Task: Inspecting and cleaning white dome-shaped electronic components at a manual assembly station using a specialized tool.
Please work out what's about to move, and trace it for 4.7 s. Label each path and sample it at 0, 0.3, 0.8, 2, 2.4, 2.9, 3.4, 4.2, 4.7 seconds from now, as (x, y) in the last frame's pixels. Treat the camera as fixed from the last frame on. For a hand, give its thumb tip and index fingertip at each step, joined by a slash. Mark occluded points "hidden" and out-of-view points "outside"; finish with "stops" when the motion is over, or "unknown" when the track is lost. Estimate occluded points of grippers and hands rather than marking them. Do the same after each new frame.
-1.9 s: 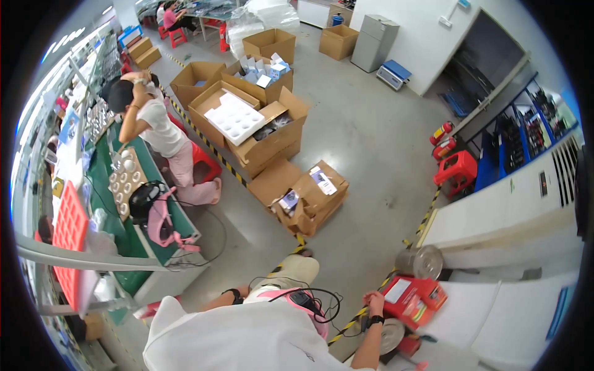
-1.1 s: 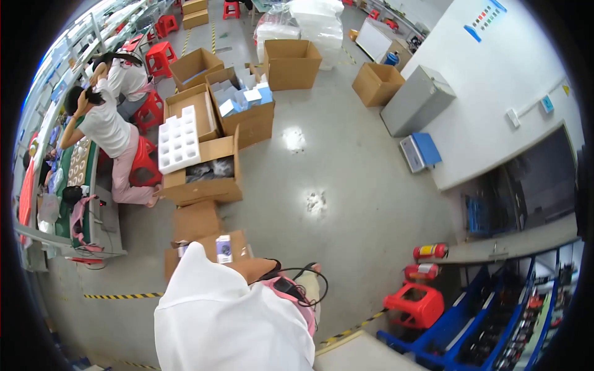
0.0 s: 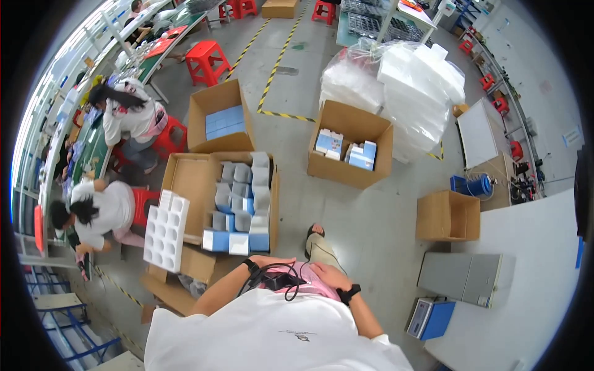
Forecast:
left hand: (289, 260)/(290, 272) (278, 178)/(285, 191) (258, 83)/(258, 96) (172, 42)/(174, 44) (159, 38)/(154, 40) (162, 38)/(157, 38) (152, 39)/(153, 39) (200, 56)/(199, 59) (214, 59)/(215, 61)
right hand: (311, 267)/(310, 267) (302, 179)/(305, 187) (327, 115)/(323, 118) (199, 27)/(200, 29) (173, 31)/(173, 32) (172, 32)/(170, 33) (175, 28)/(174, 29) stops

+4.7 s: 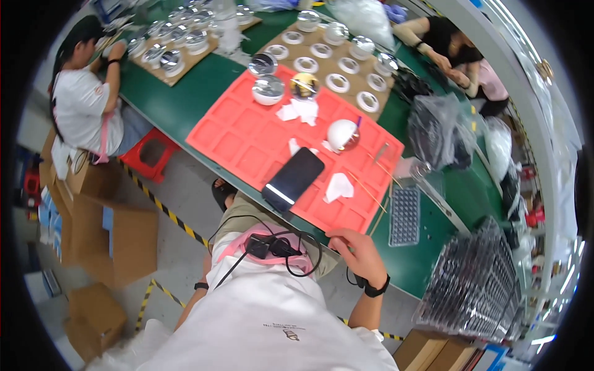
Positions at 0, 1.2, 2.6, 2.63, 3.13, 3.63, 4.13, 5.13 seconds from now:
white fabric glove: hidden (364, 244) (391, 250) (389, 254) (325, 224) (331, 225) (339, 227) (314, 191)
left hand: (200, 287)/(202, 284) (207, 229)/(216, 220) (323, 227)/(343, 214) (327, 228)/(348, 211) (321, 214)/(321, 200) (311, 221)/(312, 207) (306, 263)/(327, 249) (280, 184)/(314, 181)
right hand: (338, 241)/(333, 236) (375, 248)/(383, 241) (398, 242)/(399, 238) (397, 243)/(396, 240) (347, 232)/(338, 233) (342, 229)/(338, 227) (320, 250)/(332, 249) (297, 239)/(303, 233)

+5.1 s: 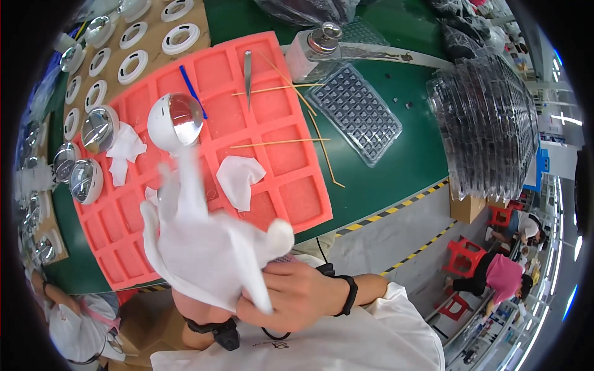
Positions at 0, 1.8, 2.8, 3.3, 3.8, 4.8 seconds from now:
white fabric glove: (209, 249) (225, 226) (208, 235) (190, 244) (163, 241) hidden
left hand: (169, 320)/(191, 255) (231, 231)/(237, 215) (133, 215)/(241, 146) (202, 229)/(158, 135) (146, 225)/(107, 152) (137, 217)/(131, 187)
right hand: (256, 305)/(253, 299) (260, 288)/(273, 265) (240, 278)/(246, 263) (250, 332)/(248, 322) (241, 328)/(240, 318) (223, 284)/(228, 256)

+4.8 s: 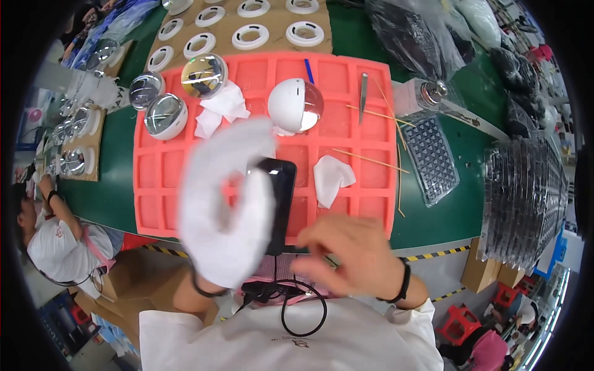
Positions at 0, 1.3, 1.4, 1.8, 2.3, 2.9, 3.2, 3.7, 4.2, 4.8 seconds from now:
white dome component with clear cover: (295, 106) (225, 115) (209, 149) (215, 173) (213, 178) (303, 95) (310, 114) (310, 118) (309, 115) (315, 118)
blue pry tool: (309, 71) (339, 75) (315, 91) (267, 277) (303, 287) (318, 263) (344, 215) (339, 238) (305, 247) (337, 145)
left hand: (252, 172)/(267, 141) (248, 140)/(234, 88) (237, 171)/(216, 115) (240, 197)/(211, 146) (237, 199)/(209, 148) (311, 120)/(308, 77) (303, 140)/(321, 97) (305, 145)/(321, 101) (306, 145)/(321, 105) (317, 137)/(314, 114)
right hand: (291, 267)/(309, 242) (329, 58)/(338, 57) (326, 110)/(327, 105) (286, 270)/(286, 267) (314, 276)/(314, 274) (327, 260)/(328, 259) (335, 229)/(338, 224) (330, 240)/(334, 235) (302, 249)/(305, 244) (374, 136)/(359, 122)

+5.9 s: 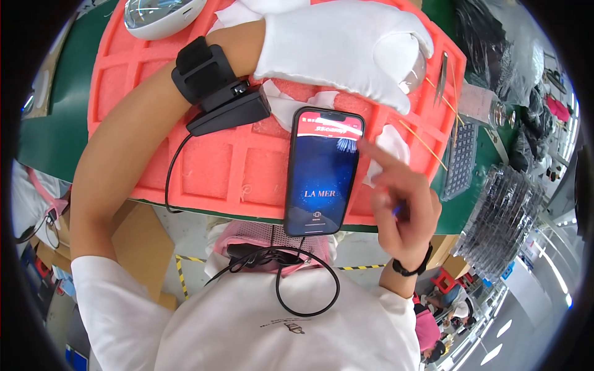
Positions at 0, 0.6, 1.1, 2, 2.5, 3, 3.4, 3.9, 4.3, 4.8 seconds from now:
white dome component with clear cover: (401, 62) (400, 63) (401, 71) (392, 79) (383, 88) (380, 90) (380, 85) stops
blue pry tool: (396, 211) (340, 241) (474, 234) (434, 80) (422, 66) (411, 85) (416, 69) (405, 84) (416, 75) (409, 72)
left hand: (410, 110)/(425, 62) (423, 104)/(425, 61) (393, 115)/(418, 64) (380, 124)/(424, 64) (379, 124)/(411, 61) (376, 125)/(414, 62) (379, 123)/(416, 65) (369, 128)/(405, 68) (374, 124)/(413, 65) (375, 126)/(413, 60)
right hand: (374, 193)/(380, 188) (332, 215)/(333, 210) (458, 215)/(444, 207) (515, 62)/(496, 86) (508, 50)/(487, 75) (514, 77)/(489, 86) (513, 74)/(484, 83) (507, 83)/(485, 91) (500, 65)/(479, 84) (511, 71)/(489, 87)

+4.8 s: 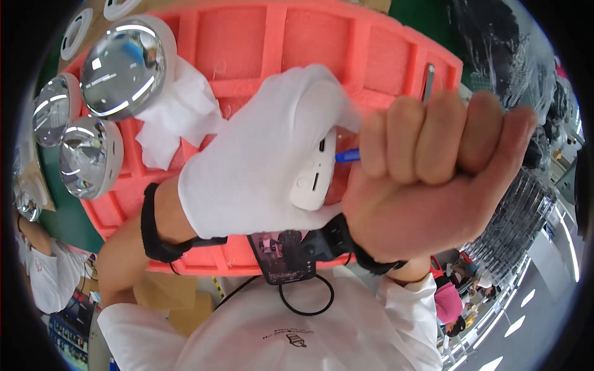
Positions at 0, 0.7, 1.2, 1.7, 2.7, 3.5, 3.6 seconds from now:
white dome component with clear cover: (319, 162) (315, 161) (314, 155) (318, 154) (319, 154) (325, 145) (324, 146)
blue pry tool: (349, 156) (337, 169) (337, 172) (346, 139) (341, 156) (346, 129) (341, 138)
left hand: (327, 198)/(364, 122) (331, 187)/(337, 114) (335, 185)/(342, 115) (334, 185)/(346, 116) (335, 180)/(344, 121) (338, 177)/(325, 125) (337, 176)/(322, 123)
right hand: (520, 127)/(470, 169) (486, 51)/(452, 126) (489, 39)/(451, 126) (494, 80)/(453, 138) (483, 74)/(447, 144) (496, 46)/(460, 116) (498, 35)/(463, 122)

